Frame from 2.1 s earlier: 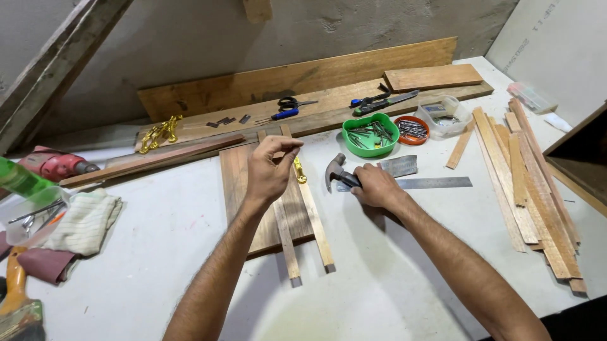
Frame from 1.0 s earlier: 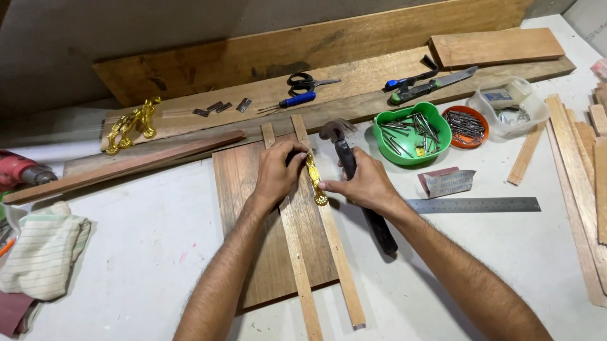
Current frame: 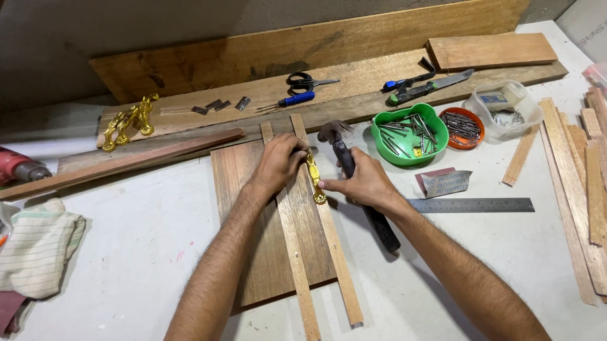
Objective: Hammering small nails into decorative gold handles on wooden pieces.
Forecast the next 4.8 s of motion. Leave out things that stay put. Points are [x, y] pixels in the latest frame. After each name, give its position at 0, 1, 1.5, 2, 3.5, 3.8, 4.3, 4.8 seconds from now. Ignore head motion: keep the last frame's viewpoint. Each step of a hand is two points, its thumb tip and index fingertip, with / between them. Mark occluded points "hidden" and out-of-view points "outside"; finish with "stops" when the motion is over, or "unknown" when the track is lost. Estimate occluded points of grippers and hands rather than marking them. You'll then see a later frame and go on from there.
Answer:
claw hammer with black handle: [357, 182] [339, 153] [349, 161] [353, 178] stops
left hand: [306, 152]/[304, 150] [302, 153]/[298, 142] [299, 152]/[293, 141] [298, 151]/[292, 143] [300, 162]/[293, 143] [303, 162]/[293, 141] stops
right hand: [320, 187]/[344, 171] [311, 146]/[327, 141] [326, 152]/[333, 152] [331, 168]/[341, 171] [333, 163]/[346, 171] [331, 161]/[342, 164] [327, 169]/[339, 171] [327, 164]/[335, 165]

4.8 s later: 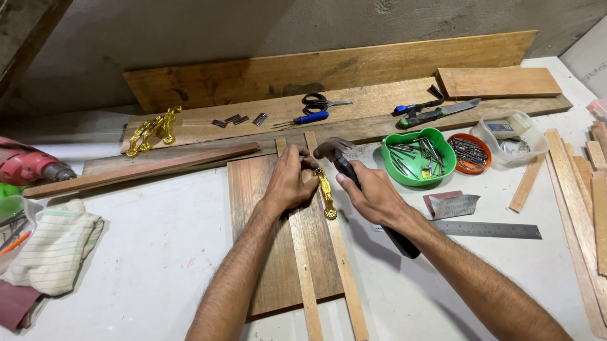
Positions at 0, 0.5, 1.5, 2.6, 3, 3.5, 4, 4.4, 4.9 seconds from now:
claw hammer with black handle: [364, 191] [364, 198] [382, 205] [390, 214] [391, 210] [396, 211] [396, 206] stops
left hand: [315, 178]/[306, 153] [316, 178]/[305, 154] [327, 221]/[327, 181] stops
right hand: [340, 175]/[347, 177] [339, 183]/[348, 189] [367, 201]/[378, 192] [374, 213]/[364, 197] [370, 201]/[354, 188] [367, 206]/[353, 193] [373, 198]/[357, 186] [372, 199]/[356, 183] [363, 202]/[352, 189]

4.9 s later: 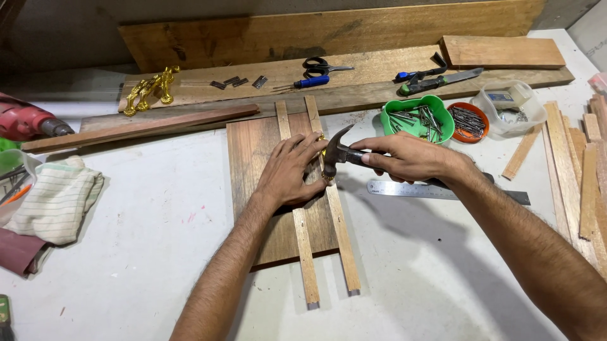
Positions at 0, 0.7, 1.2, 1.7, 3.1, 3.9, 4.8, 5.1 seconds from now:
claw hammer with black handle: [396, 166] [393, 167] [403, 173] [395, 185] [398, 187] [366, 144] [361, 145] [371, 157]
left hand: [326, 182]/[324, 142] [326, 181]/[326, 141] [325, 182]/[328, 142] [301, 162]/[304, 136] [293, 159]/[295, 147] [301, 139]/[312, 125] stops
right hand: [361, 162]/[350, 150] [366, 166]/[353, 151] [382, 168]/[377, 144] [361, 168]/[370, 154] [374, 175]/[386, 153] [352, 126]/[351, 105] [342, 124]/[339, 110] [353, 139]/[355, 121]

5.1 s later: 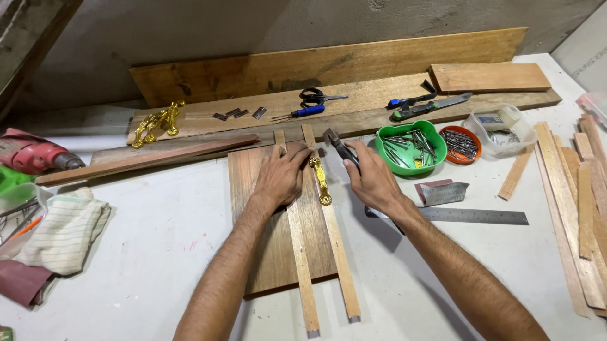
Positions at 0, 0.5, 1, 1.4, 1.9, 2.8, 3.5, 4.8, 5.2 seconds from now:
claw hammer with black handle: [364, 178] [388, 195] [366, 189] [355, 186] [369, 184] [382, 206] [380, 212] [484, 282] [495, 281]
left hand: [299, 164]/[308, 151] [325, 204]/[319, 166] [326, 200]/[316, 171] [325, 198]/[315, 171] [326, 198]/[316, 172] [303, 189]/[319, 171] [304, 189]/[318, 172] [453, 280]/[445, 251] [424, 215]/[424, 182]
right hand: [346, 162]/[348, 145] [375, 180]/[376, 161] [351, 171]/[349, 153] [337, 168]/[334, 153] [350, 166]/[349, 149] [367, 205]/[354, 187] [359, 212]/[346, 197] [467, 278]/[473, 262] [448, 194]/[466, 166]

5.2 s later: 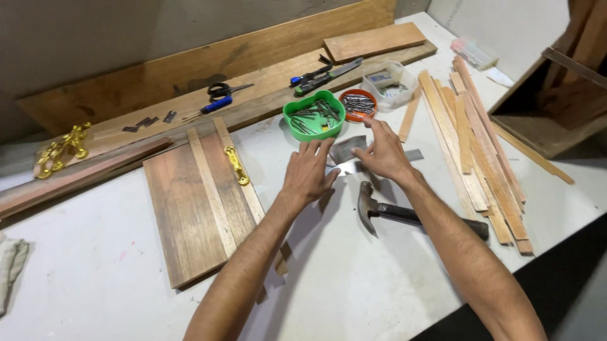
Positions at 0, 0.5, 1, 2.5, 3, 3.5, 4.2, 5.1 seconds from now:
folded piece of sandpaper: [348, 150] [287, 151] [212, 203] [217, 202] [205, 169] [212, 184] [204, 163] [233, 179]
left hand: [338, 173]/[331, 144] [288, 159]/[274, 138] [202, 216]/[196, 200] [202, 227]/[209, 214] [190, 187]/[196, 179] [197, 205]/[202, 195] [188, 174]/[190, 172] [212, 191]/[205, 193]
right hand: [354, 149]/[363, 122] [296, 151]/[296, 142] [227, 208]/[211, 201] [240, 207]/[217, 201] [226, 169]/[204, 165] [232, 185]/[213, 183] [224, 162]/[201, 159] [233, 187]/[224, 181]

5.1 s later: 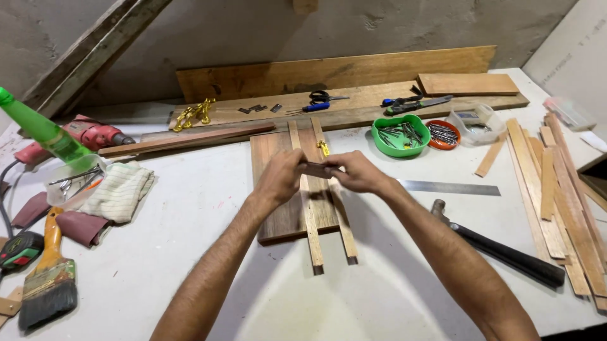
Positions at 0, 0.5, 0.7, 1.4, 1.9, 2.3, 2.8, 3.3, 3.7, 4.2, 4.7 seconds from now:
folded piece of sandpaper: [318, 170] [402, 158] [416, 169] [422, 168] stops
steel ruler: [441, 188] [441, 188] [441, 188] [414, 182] [423, 188] stops
bunch of decorative gold handles: [194, 114] [194, 114] [194, 114] [194, 114] [194, 114] [194, 114] [194, 114] [194, 114] [194, 110] [201, 115] [201, 134]
left hand: [309, 171]/[302, 171] [394, 152]/[392, 150] [408, 160]/[405, 154] [396, 180]/[385, 167] [353, 170]/[346, 157] [273, 179]/[261, 172] [218, 149]/[209, 145] [178, 133]/[171, 129] [180, 126]/[172, 113] [189, 115]/[181, 110] [191, 133]/[183, 127]
right hand: [327, 172]/[321, 166] [424, 151]/[426, 147] [439, 161]/[441, 157] [444, 184]/[451, 171] [376, 169]/[377, 157] [311, 183]/[311, 174] [256, 157]/[260, 152] [193, 129]/[197, 125] [195, 110]/[204, 104] [198, 110]/[205, 103] [201, 131]/[207, 129]

